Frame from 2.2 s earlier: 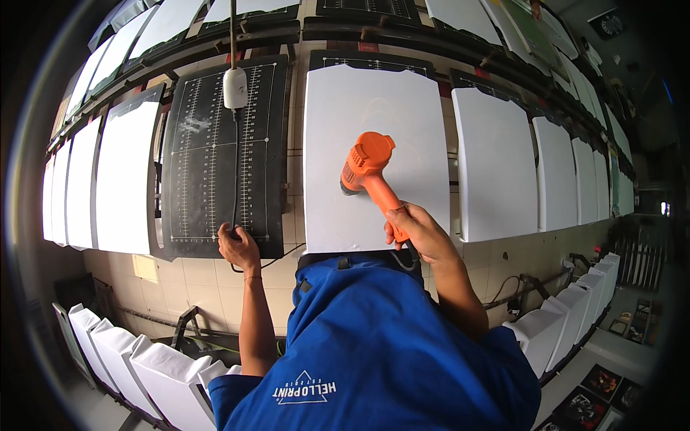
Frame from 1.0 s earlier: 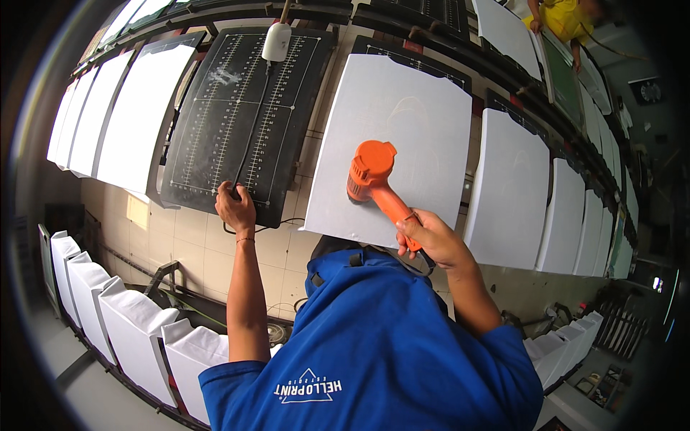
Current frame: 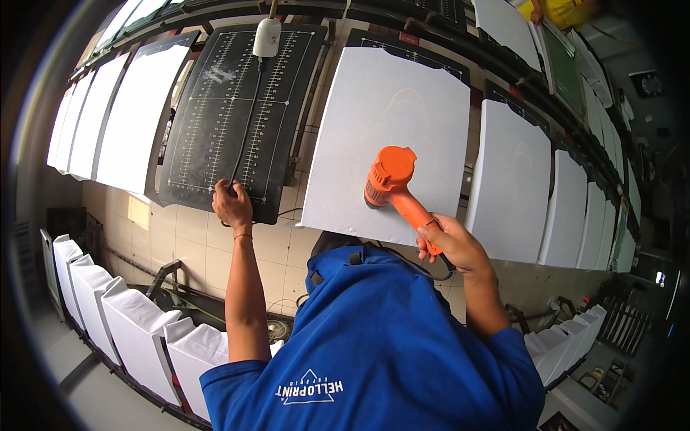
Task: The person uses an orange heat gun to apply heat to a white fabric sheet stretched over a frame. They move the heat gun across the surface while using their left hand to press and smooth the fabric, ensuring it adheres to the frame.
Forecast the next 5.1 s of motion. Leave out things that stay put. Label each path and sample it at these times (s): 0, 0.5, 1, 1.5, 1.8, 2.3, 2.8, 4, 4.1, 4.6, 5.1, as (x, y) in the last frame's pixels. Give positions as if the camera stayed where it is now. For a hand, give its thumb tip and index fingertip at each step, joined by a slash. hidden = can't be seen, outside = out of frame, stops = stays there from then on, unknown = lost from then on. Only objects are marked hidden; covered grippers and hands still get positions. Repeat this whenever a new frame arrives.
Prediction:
orange heat gun: (392, 185) (413, 166) (427, 158) (434, 166) (439, 171) (448, 182) (454, 190) (467, 170) (469, 165) (471, 197) (474, 192)
left hand: (234, 182)/(227, 180) (234, 182)/(226, 180) (233, 182)/(225, 180) (232, 181)/(224, 179) (230, 183)/(219, 178) (342, 196)/(328, 171) (357, 156)/(347, 130) (380, 163)/(387, 137) (372, 189)/(382, 162) (389, 141)/(394, 116) (369, 178)/(381, 153)
right hand: (419, 224)/(414, 229) (429, 212)/(423, 216) (437, 204)/(431, 210) (447, 210)/(439, 214) (452, 215)/(443, 219) (458, 226)/(448, 229) (461, 233)/(449, 237) (463, 211)/(452, 218) (463, 206)/(452, 212) (470, 238)/(458, 241) (470, 233)/(458, 236)

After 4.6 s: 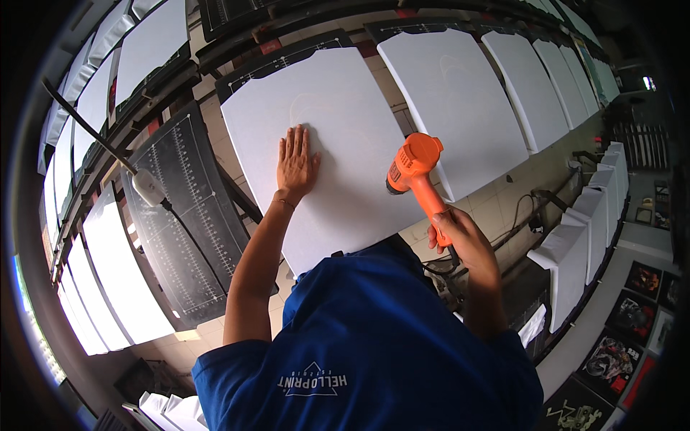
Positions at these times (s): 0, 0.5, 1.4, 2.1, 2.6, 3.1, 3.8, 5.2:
orange heat gun: (415, 170) (416, 161) (420, 156) (391, 99) (303, 157) (418, 163) (526, 109) (455, 33)
black power cord with white socket: (149, 187) (149, 187) (149, 187) (149, 187) (149, 187) (150, 202) (381, 85) (340, 76)
left hand: (317, 155)/(305, 131) (323, 199)/(317, 172) (327, 205)/(320, 177) (321, 151)/(311, 127) (277, 245)/(260, 227) (237, 272)/(233, 271) (380, 218)/(367, 213) (386, 127)/(384, 137)
right hand: (436, 213)/(429, 218) (434, 207)/(427, 211) (436, 202)/(430, 204) (403, 140)/(398, 150) (331, 196)/(329, 205) (441, 210)/(422, 207) (541, 143)/(529, 142) (479, 49)/(470, 55)

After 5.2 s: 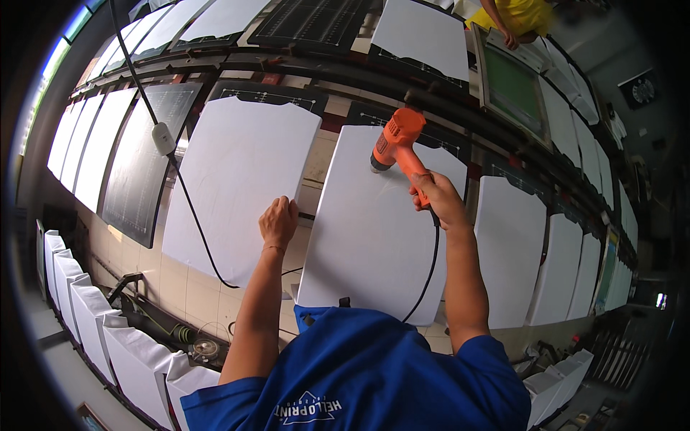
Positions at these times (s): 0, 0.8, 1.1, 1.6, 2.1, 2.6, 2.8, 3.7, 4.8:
orange heat gun: (400, 144) (388, 146) (377, 136) (374, 162) (374, 174) (377, 183) (392, 191) (423, 155) (458, 179)
right hand: (414, 174)/(409, 179) (406, 177)/(401, 178) (392, 169)/(388, 170) (394, 194)/(391, 198) (394, 211)/(391, 215) (394, 221)/(392, 224) (412, 227)/(409, 229) (432, 191)/(426, 192) (458, 212)/(452, 212)

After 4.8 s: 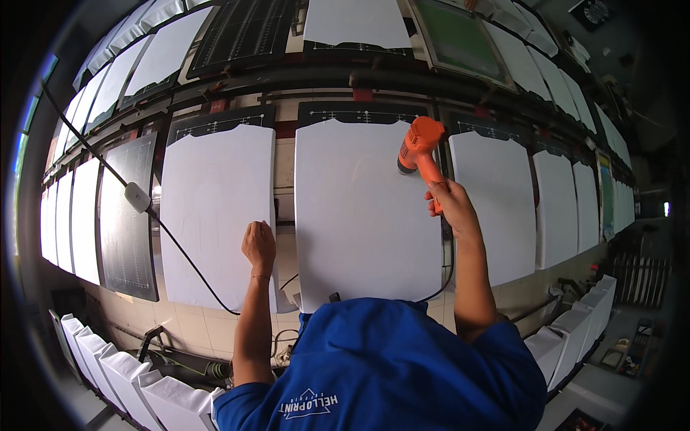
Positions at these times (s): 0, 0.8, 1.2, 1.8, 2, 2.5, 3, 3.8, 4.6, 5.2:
orange heat gun: (420, 150) (417, 141) (424, 152) (421, 171) (439, 172) (438, 182) (427, 193) (325, 222) (361, 226) (332, 241)
left hand: (263, 224)/(262, 230) (223, 255)/(204, 255) (224, 256)/(204, 256) (243, 253)/(223, 245) (221, 255)/(202, 251) (266, 252)/(246, 239) (232, 251)/(212, 247) (261, 260)/(240, 249) (269, 256)/(248, 244) (240, 255)/(218, 250)
right hand: (429, 182)/(425, 184) (432, 170)/(427, 176) (436, 183)/(431, 189) (438, 204)/(433, 208) (443, 209)/(437, 211) (448, 216)/(442, 218) (438, 231)/(432, 230) (353, 256)/(353, 256) (391, 258)/(387, 256) (362, 276)/(359, 273)

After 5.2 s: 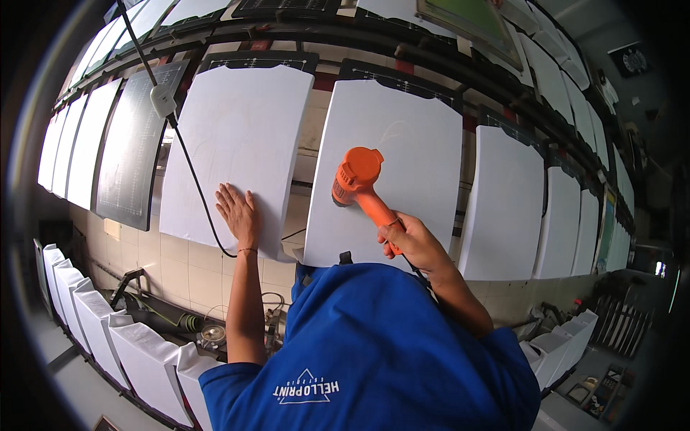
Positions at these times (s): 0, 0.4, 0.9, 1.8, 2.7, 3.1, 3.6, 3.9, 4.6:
orange heat gun: (359, 183) (411, 165) (426, 180) (450, 182) (461, 185) (480, 145) (469, 157) (468, 156) (465, 186)
left hand: (247, 194)/(225, 185) (286, 202)/(268, 184) (308, 210)/(292, 190) (312, 224)/(297, 204) (365, 141)/(361, 117) (390, 150)/(396, 127) (377, 143)/(382, 121) (370, 138)/(372, 115) unknown
right hand: (384, 224)/(378, 224) (425, 207)/(419, 210) (446, 216)/(437, 218) (467, 218)/(456, 220) (474, 220)/(461, 220) (477, 177)/(465, 180) (473, 195)/(463, 195) (469, 193)/(458, 194) (470, 225)/(461, 223)

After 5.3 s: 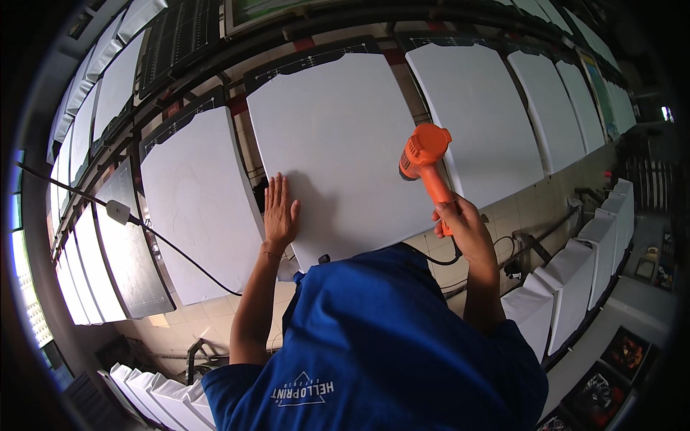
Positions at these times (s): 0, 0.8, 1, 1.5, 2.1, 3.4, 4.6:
orange heat gun: (425, 158) (375, 163) (347, 175) (288, 191) (300, 223) (337, 212) (368, 188)
left hand: (295, 200)/(281, 177) (197, 269)/(186, 266) (202, 276)/(198, 272) (202, 276)/(201, 270) (223, 268)/(228, 266) (228, 262)/(232, 264) (227, 263)/(231, 265)
right hand: (442, 203)/(436, 201) (397, 207)/(392, 205) (372, 217)/(369, 215) (320, 226)/(322, 221) (339, 251)/(341, 248) (380, 238)/(377, 233) (408, 222)/(404, 221)

